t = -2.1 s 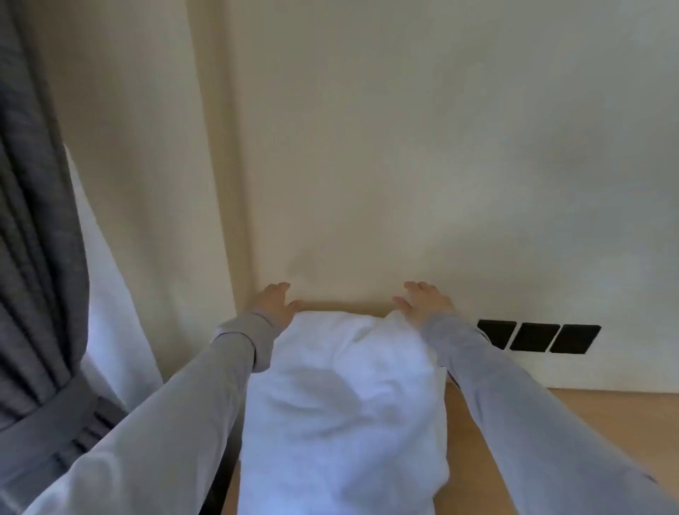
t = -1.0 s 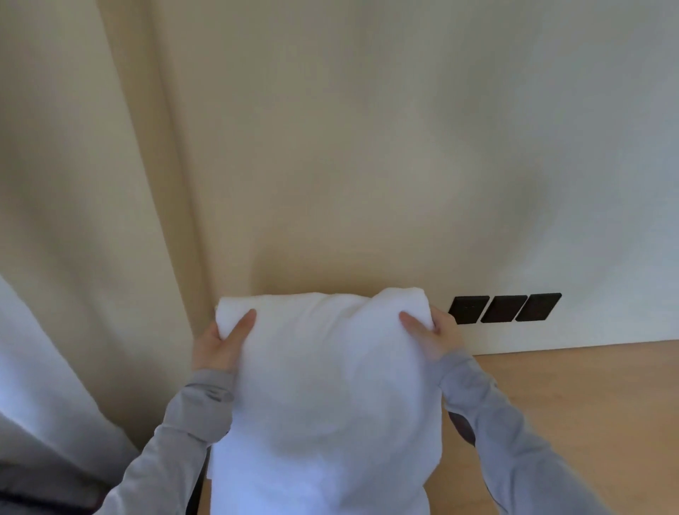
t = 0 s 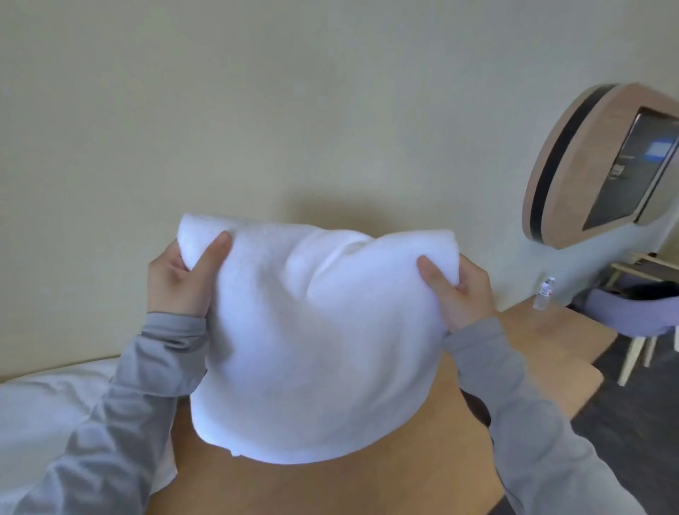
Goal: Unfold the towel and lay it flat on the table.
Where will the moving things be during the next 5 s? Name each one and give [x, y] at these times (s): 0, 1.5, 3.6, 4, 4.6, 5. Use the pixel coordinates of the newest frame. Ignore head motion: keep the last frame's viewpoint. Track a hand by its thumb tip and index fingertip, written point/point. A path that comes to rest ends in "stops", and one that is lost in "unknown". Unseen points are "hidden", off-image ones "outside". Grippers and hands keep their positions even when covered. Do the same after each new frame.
white towel: [318, 340] [422, 366] [418, 412] [424, 426] [435, 406] [414, 401]
left hand: [227, 232]/[203, 271] [447, 384]/[425, 382] [350, 466]/[329, 511] [348, 468]/outside [318, 424]/[314, 447] [297, 416]/[284, 429]
right hand: [418, 256]/[422, 266] [428, 348]/[428, 352] [489, 371]/[502, 377] unknown

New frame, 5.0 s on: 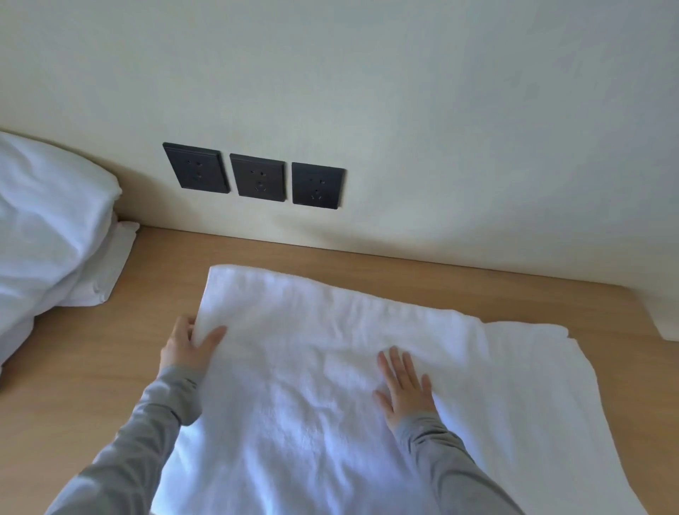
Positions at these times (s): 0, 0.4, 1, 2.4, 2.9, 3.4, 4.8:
white towel: [393, 409] [386, 397] [367, 379] [388, 393] [384, 406] [373, 412] [381, 415]
left hand: [226, 327]/[206, 331] [234, 313]/[220, 303] [238, 310]/[237, 311] [260, 297]/[266, 307] [248, 308]/[255, 314] [249, 314]/[254, 321] [233, 383]/[228, 367]
right hand: [377, 386]/[382, 350] [370, 373]/[379, 343] [259, 303]/[261, 299] [274, 299]/[273, 293] [280, 298]/[279, 292] [279, 293]/[275, 289] [389, 230]/[387, 218]

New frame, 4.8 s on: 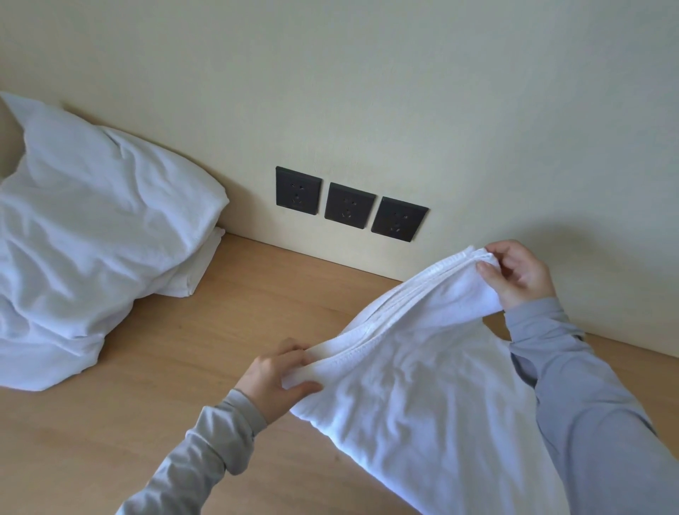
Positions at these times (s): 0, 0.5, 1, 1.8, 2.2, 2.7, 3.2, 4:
white towel: [467, 435] [461, 433] [485, 381] outside outside outside outside outside
left hand: [318, 383]/[314, 367] [308, 379]/[281, 381] [349, 216]/[316, 228] unknown
right hand: [478, 264]/[484, 254] [495, 266]/[502, 253] [622, 191]/[648, 177] unknown

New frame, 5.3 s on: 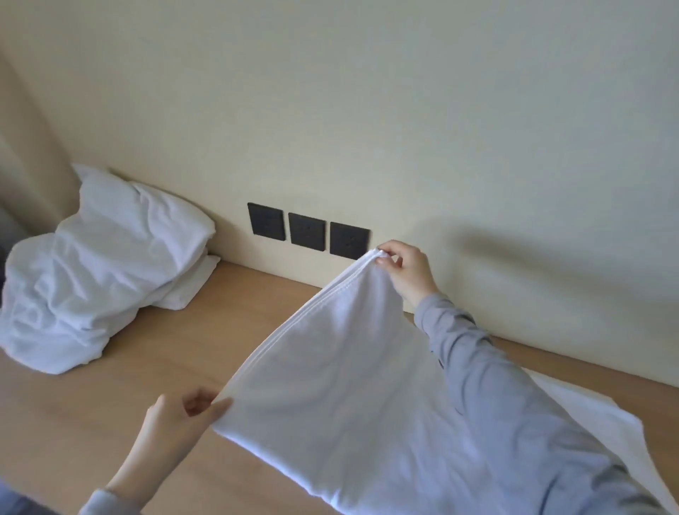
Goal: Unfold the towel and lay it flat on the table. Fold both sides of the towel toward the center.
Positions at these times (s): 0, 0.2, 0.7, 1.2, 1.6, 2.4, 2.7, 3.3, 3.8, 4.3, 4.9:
white towel: [424, 435] [376, 419] [305, 394] [282, 378] [282, 378] [299, 393] [299, 391] [303, 403] [330, 422] stops
left hand: [234, 406]/[230, 412] [179, 410]/[181, 412] [134, 423]/[140, 427] [194, 393]/[188, 386] [176, 390]/[170, 379] [156, 400]/[155, 403] [155, 388]/[156, 400] [150, 382]/[141, 411] [200, 384]/[187, 369] [200, 384]/[185, 362] [238, 393]/[230, 368]
right hand: [384, 260]/[375, 257] [308, 264]/[299, 262] [250, 290]/[246, 280] [213, 370]/[201, 348] [242, 311]/[235, 293] [226, 319]/[225, 317] [222, 315]/[223, 315] [217, 313]/[218, 300] [248, 304]/[253, 284] [312, 344]/[320, 323] [252, 449]/[261, 418]

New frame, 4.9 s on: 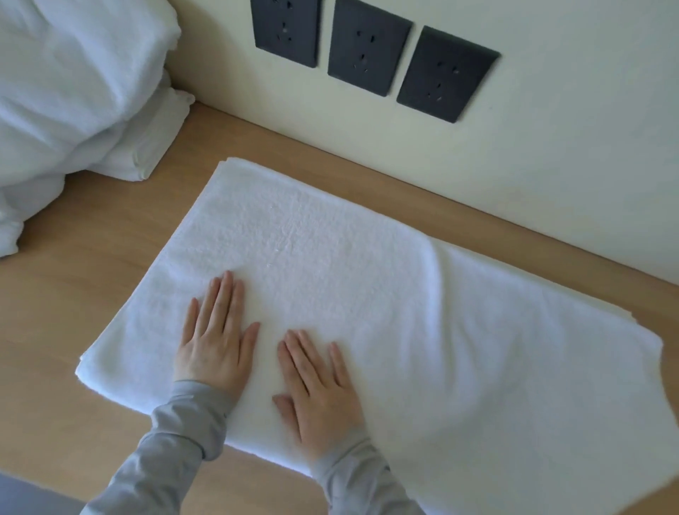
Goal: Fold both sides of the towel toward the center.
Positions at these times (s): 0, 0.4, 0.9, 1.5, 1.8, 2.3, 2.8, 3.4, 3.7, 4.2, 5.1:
white towel: [377, 345] [377, 345] [377, 345] [377, 345] [354, 343] [360, 342] [364, 346] [369, 349] [384, 350] [378, 348] [399, 345]
left hand: [253, 321]/[234, 280] [256, 324]/[236, 281] [358, 354]/[342, 309] [426, 387]/[395, 334] [451, 397]/[427, 344] [448, 394]/[427, 342] [444, 394]/[424, 343] [447, 397]/[424, 346] [446, 396]/[425, 345] [446, 395]/[424, 345] [470, 257]/[460, 252]
right hand: [279, 391]/[286, 347] [502, 297]/[515, 271] [356, 408]/[366, 365] [645, 463]/[671, 446] [643, 444]/[640, 431] [638, 447]/[617, 417] [635, 399]/[645, 411] outside outside outside [649, 324]/[648, 324]

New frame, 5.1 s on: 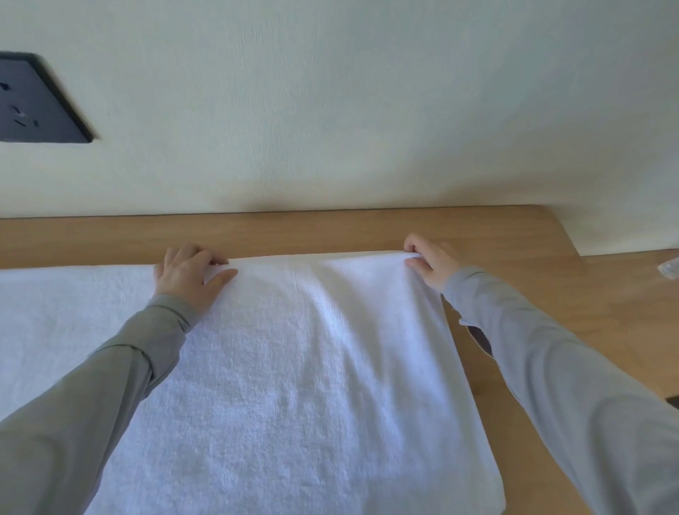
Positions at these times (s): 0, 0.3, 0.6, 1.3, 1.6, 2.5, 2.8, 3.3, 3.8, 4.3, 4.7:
white towel: [212, 388] [209, 388] [207, 382] [211, 376] [209, 373] [199, 388] stops
left hand: [229, 267]/[222, 264] [217, 257]/[211, 262] [226, 258]/[221, 261] [222, 244]/[204, 259] [229, 283]/[207, 262] [228, 320]/[209, 285] [211, 319]/[197, 283] [213, 321]/[198, 286] stops
right hand: [414, 257]/[412, 257] [407, 243]/[406, 243] [404, 253]/[404, 254] [392, 234]/[399, 237] [398, 232]/[413, 227] [370, 250]/[381, 227] [267, 312]/[271, 278] [251, 340]/[258, 304] [425, 369]/[450, 334] [457, 414]/[470, 364] [345, 300]/[338, 262]

